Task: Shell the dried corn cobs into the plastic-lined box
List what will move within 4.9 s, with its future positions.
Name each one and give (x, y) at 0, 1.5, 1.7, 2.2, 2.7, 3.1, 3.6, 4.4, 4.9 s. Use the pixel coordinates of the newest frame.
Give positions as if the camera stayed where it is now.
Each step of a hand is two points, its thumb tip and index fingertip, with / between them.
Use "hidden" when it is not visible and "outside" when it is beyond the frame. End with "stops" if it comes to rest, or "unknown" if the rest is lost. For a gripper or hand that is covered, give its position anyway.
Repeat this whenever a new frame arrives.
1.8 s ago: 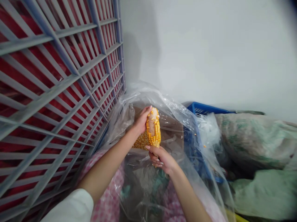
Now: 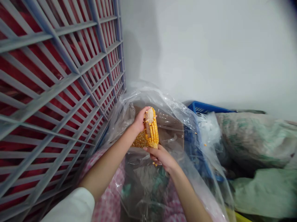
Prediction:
partly shelled yellow corn cob: (152, 129) (152, 130) (154, 130) (152, 127) (154, 127) (154, 127) (158, 127) stops
left hand: (151, 107)/(152, 111) (148, 107)/(152, 110) (151, 107)/(154, 111) (147, 103)/(154, 107) (149, 105)/(154, 104) (149, 105)/(154, 103) (157, 111)/(153, 101) (152, 106)/(152, 101) (156, 109)/(152, 99)
right hand: (145, 149)/(151, 152) (145, 150)/(152, 153) (145, 150)/(151, 154) (144, 148)/(151, 151) (147, 149)/(154, 153) (148, 148)/(156, 154) (152, 146)/(158, 154) (149, 146)/(157, 153) (150, 148)/(157, 154)

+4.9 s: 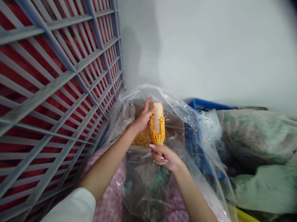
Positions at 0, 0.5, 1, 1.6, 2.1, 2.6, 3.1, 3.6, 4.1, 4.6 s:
left hand: (156, 107)/(152, 97) (159, 111)/(155, 98) (152, 103)/(153, 99) (149, 103)/(153, 101) (149, 102)/(152, 102) (152, 107)/(154, 104) (156, 108)/(158, 104) (154, 106)/(156, 104) (157, 108)/(156, 101) (155, 107)/(153, 101)

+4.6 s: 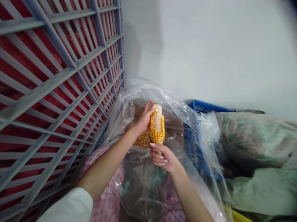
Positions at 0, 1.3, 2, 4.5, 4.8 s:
left hand: (155, 107)/(154, 102) (155, 107)/(156, 106) (154, 104)/(158, 107) (142, 103)/(151, 109) (138, 101)/(145, 107)
right hand: (152, 145)/(158, 152) (149, 145)/(158, 153) (148, 144)/(155, 148) (155, 139)/(160, 139) (149, 141)/(154, 138)

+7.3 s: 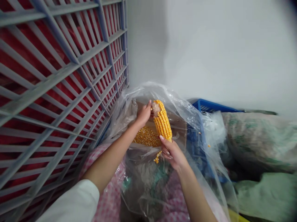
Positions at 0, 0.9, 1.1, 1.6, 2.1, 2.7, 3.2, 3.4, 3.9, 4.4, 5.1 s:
partly shelled yellow corn cob: (162, 121) (159, 124) (159, 126) (165, 124) (159, 126) (160, 123) (155, 124) (156, 122) (155, 120) (157, 122) (157, 121)
right hand: (160, 137)/(164, 143) (157, 139)/(160, 137) (156, 140)/(158, 138) (161, 138)/(165, 142) (157, 141)/(159, 138) (157, 136)/(161, 139) (151, 134)/(157, 139) (152, 134)/(158, 140) (152, 134)/(157, 139) (154, 134)/(158, 140) (154, 134)/(160, 140)

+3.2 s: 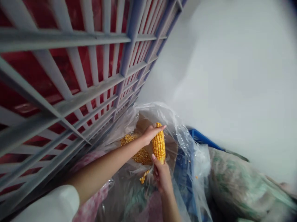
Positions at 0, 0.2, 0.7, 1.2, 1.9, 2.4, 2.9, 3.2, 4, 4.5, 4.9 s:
partly shelled yellow corn cob: (159, 144) (160, 142) (160, 141) (160, 142) (162, 142) (162, 142) (170, 141) (173, 142) (168, 141) (166, 141) (166, 141)
left hand: (165, 126)/(162, 131) (166, 126)/(163, 131) (170, 126)/(166, 130) (169, 130)/(164, 133) (168, 127)/(166, 131) (169, 127)/(167, 128) (170, 128)/(172, 132) (175, 133)/(177, 133) (175, 131)/(175, 135) (173, 129)/(169, 138) (174, 130)/(170, 138)
right hand: (153, 154)/(156, 160) (154, 153)/(157, 161) (155, 154)/(157, 160) (156, 154)/(157, 161) (156, 155)/(159, 162) (155, 156)/(159, 165) (162, 154)/(163, 161) (162, 157)/(164, 163) (159, 157)/(162, 165) (156, 158)/(160, 166) (156, 157)/(160, 166)

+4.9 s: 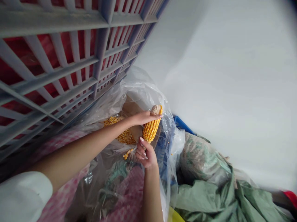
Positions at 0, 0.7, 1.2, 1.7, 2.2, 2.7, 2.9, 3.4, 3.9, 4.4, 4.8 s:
left hand: (162, 114)/(156, 123) (160, 115)/(154, 123) (159, 112)/(152, 121) (156, 111)/(154, 119) (161, 116)/(154, 119) (161, 115)/(154, 119) (160, 113)/(160, 117) (159, 117)/(156, 121) (160, 117)/(160, 119) (158, 114)/(158, 119) (159, 114)/(161, 120)

